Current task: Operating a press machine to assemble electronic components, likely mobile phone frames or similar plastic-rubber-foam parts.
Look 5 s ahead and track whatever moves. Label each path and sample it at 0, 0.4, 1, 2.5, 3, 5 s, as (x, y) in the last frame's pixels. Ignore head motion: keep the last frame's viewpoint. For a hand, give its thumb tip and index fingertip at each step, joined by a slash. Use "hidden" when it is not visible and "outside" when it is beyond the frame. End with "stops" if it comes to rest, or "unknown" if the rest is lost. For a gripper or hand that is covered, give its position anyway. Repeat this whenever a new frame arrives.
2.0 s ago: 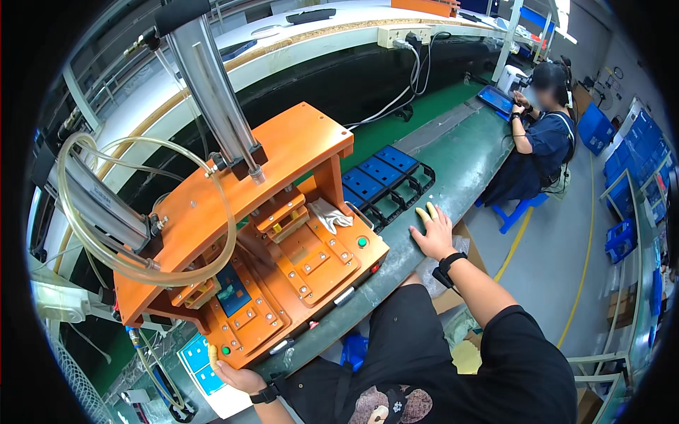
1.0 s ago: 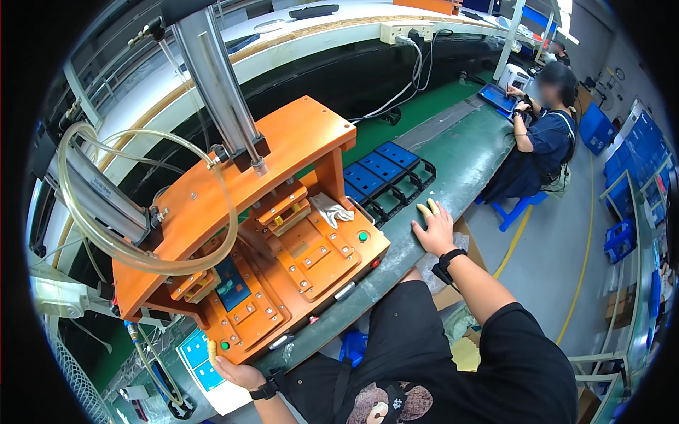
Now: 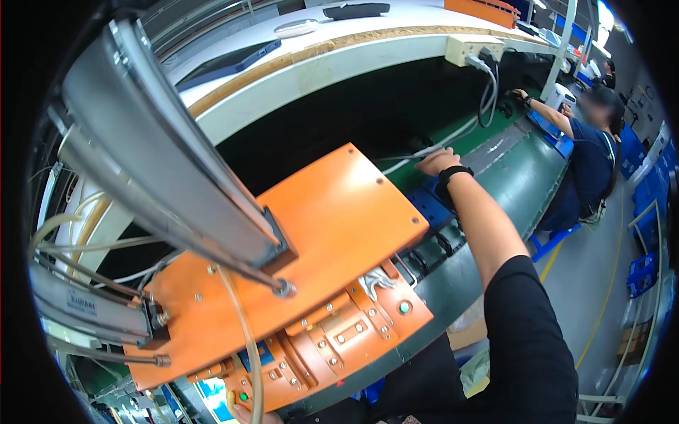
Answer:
black plastic frame: hidden hidden (454, 214) (265, 370) stops
left hand: (242, 402)/(236, 393) (243, 410)/(238, 396) (240, 397)/(235, 386) (273, 395)/(260, 362) (271, 412)/(245, 393) (227, 407)/(214, 397)
right hand: (420, 165)/(428, 157) (405, 157)/(411, 154) (485, 228)/(488, 218) (416, 371)/(400, 361) (450, 281)/(446, 271) (352, 197)/(360, 197)

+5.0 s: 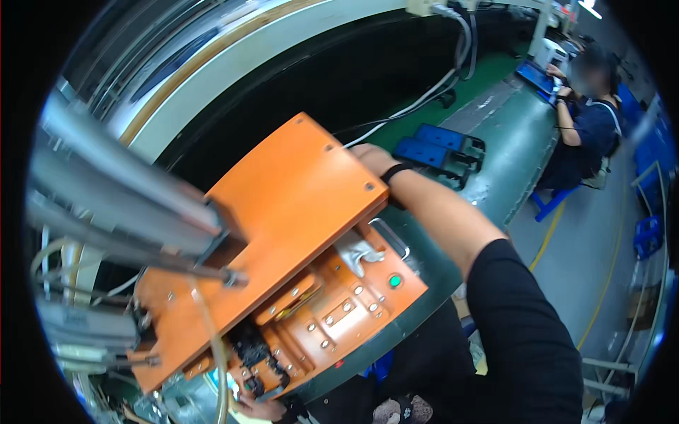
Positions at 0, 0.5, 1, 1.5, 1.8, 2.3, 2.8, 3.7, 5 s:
black plastic frame: (258, 355) (258, 355) (255, 358) (478, 191) hidden hidden hidden hidden hidden
blue adhesive film: (232, 409) (232, 409) (232, 409) (232, 409) (232, 409) (232, 409) (230, 412) (199, 400) (262, 340)
left hand: (239, 395)/(226, 387) (249, 386)/(235, 376) (250, 381)/(237, 371) (260, 390)/(246, 382) (260, 393)/(245, 385) (272, 396)/(252, 385) (270, 391)/(256, 386) (188, 405)/(191, 405) (224, 307)/(215, 290)
right hand: (343, 167)/(352, 165) (416, 243)/(416, 240) (284, 391)/(274, 382) (531, 215)/(521, 217) (426, 144)/(415, 146) (444, 179)/(438, 182) outside (289, 420)/(277, 406) (368, 135)/(368, 123)

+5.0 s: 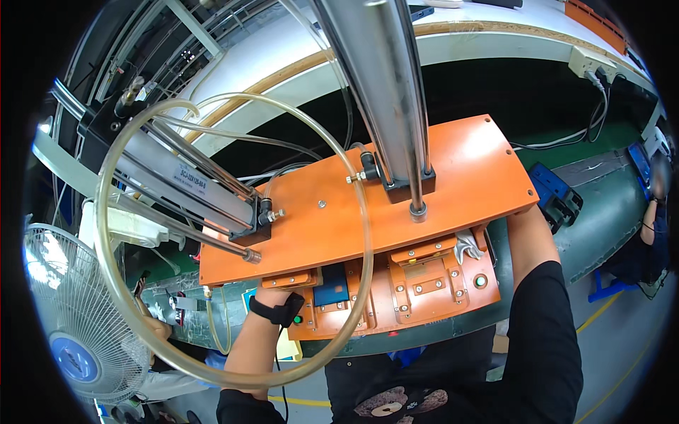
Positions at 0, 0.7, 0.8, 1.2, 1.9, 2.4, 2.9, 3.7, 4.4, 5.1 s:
black plastic frame: hidden (530, 226) (536, 254) (397, 336) (331, 298) (325, 300) stops
blue adhesive film: (331, 284) (335, 262) (333, 265) (319, 285) hidden hidden hidden hidden hidden hidden
blue adhesive film: (262, 298) (262, 298) (262, 298) (262, 298) (262, 298) (262, 298) (262, 298) (268, 296) (269, 292) (285, 320)
pale yellow backing sheet: (282, 338) (282, 338) (282, 338) (282, 338) (282, 338) (282, 338) (267, 324) (268, 325) (271, 322) (250, 352)
left hand: (305, 242)/(303, 224) (293, 229)/(293, 212) (307, 243)/(302, 221) (369, 408)/(365, 375) (324, 320)/(332, 286) (312, 342)/(297, 317) (295, 351)/(288, 341) (271, 343)/(277, 338) (304, 355)/(296, 343) (283, 390)/(278, 387)
right hand: (484, 149)/(487, 140) (546, 250)/(539, 249) (553, 283)/(541, 277) (425, 389)/(397, 363) (416, 360)/(404, 351) (393, 371)/(385, 359) (371, 372)/(362, 361) (293, 374)/(281, 348) (313, 357)/(306, 335) (283, 373)/(282, 359)

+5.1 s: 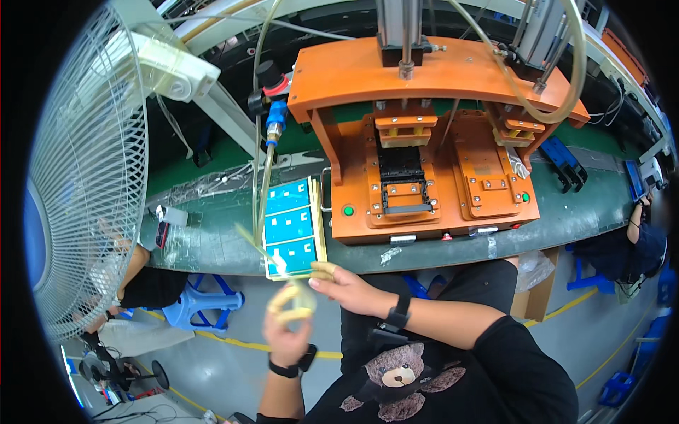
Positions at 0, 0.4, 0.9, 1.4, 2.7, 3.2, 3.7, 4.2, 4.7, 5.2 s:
black plastic frame: (403, 180) (403, 180) (403, 180) (403, 180) (553, 143) hidden hidden hidden hidden hidden
black plastic frame: hidden hidden hidden hidden hidden hidden hidden (560, 229) (412, 198) (399, 184)
blue adhesive film: (318, 223) (334, 241) (401, 251) (406, 279) (343, 189) (357, 200) (374, 182) (383, 172) (383, 172) hidden
pale yellow backing sheet: (271, 260) (344, 272) (417, 287) (506, 364) hidden hidden hidden hidden hidden hidden
left hand: (305, 312)/(300, 308) (375, 323)/(367, 304) (418, 289)/(417, 279) (375, 261)/(377, 254) (320, 158)/(318, 148) (337, 143)/(334, 131) (381, 138)/(378, 123) (408, 260)/(412, 222) (411, 244)/(418, 200) (395, 226)/(401, 177)
right hand: (311, 288)/(306, 273) (367, 279)/(358, 264) (427, 300)/(423, 288) (504, 381)/(508, 381) (568, 166)/(560, 161) (479, 101)/(490, 100) (520, 126)/(515, 129) (559, 299)/(534, 253) (447, 238)/(405, 234) (443, 286)/(429, 273)

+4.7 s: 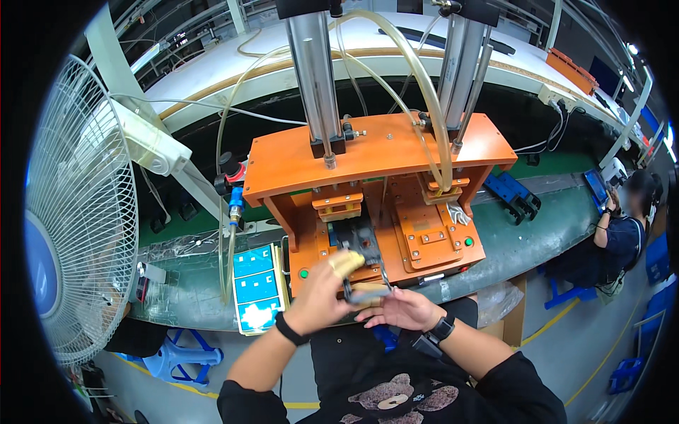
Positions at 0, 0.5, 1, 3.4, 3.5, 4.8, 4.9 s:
black plastic frame: (360, 258) (348, 246) (351, 248) hidden hidden hidden hidden
blue adhesive film: (260, 315) (260, 315) (260, 315) (319, 259) (318, 259) (336, 227) (340, 226)
left hand: (361, 298)/(361, 260) (346, 283)/(348, 241) (318, 311)/(309, 279) (291, 236)/(290, 221) (290, 234)/(289, 219) (317, 203)/(319, 187) (320, 210)/(321, 193)
right hand: (392, 290)/(357, 289) (401, 330)/(388, 321) (367, 347)/(355, 334) (488, 186)/(480, 187) (476, 178)/(470, 181) (527, 292)/(512, 276) (519, 305)/(498, 284)

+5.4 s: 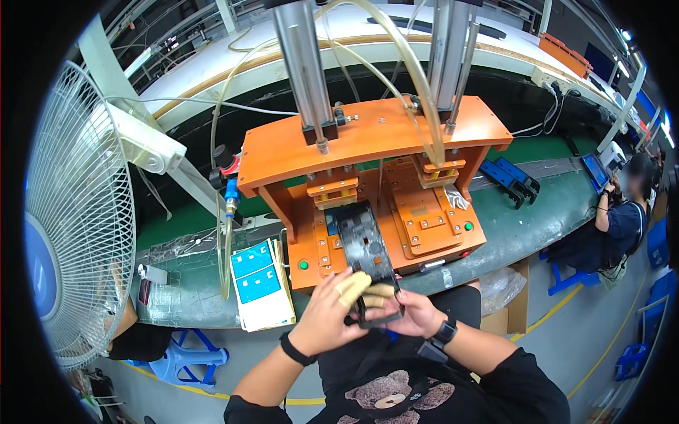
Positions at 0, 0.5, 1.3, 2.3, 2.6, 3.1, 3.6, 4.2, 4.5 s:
black plastic frame: (366, 258) (349, 234) (350, 241) (350, 241) (361, 232) (506, 193) hidden hidden hidden
black frame with blue film: (517, 176) (517, 176) (517, 176) (517, 176) (517, 176) (517, 176) (517, 176) (507, 165) (476, 142)
blue adhesive film: (258, 284) (258, 284) (254, 284) (259, 338) (341, 302) (341, 227) (328, 229) (328, 240) (321, 247)
left hand: (370, 329)/(368, 281) (336, 266)/(344, 230) (285, 292)/(273, 277) (242, 362)/(236, 350) (321, 292)/(320, 276) (317, 218)/(318, 211) (302, 205)/(301, 202) (295, 220)/(294, 219) (281, 247)/(281, 245)
right hand: (401, 293)/(362, 290) (406, 297)/(385, 303) (339, 336)/(329, 325) (354, 283)/(349, 255) (396, 245)/(394, 233) (536, 219)/(530, 216) (476, 171)/(480, 162) (511, 183)/(511, 177) (482, 156)/(480, 151)

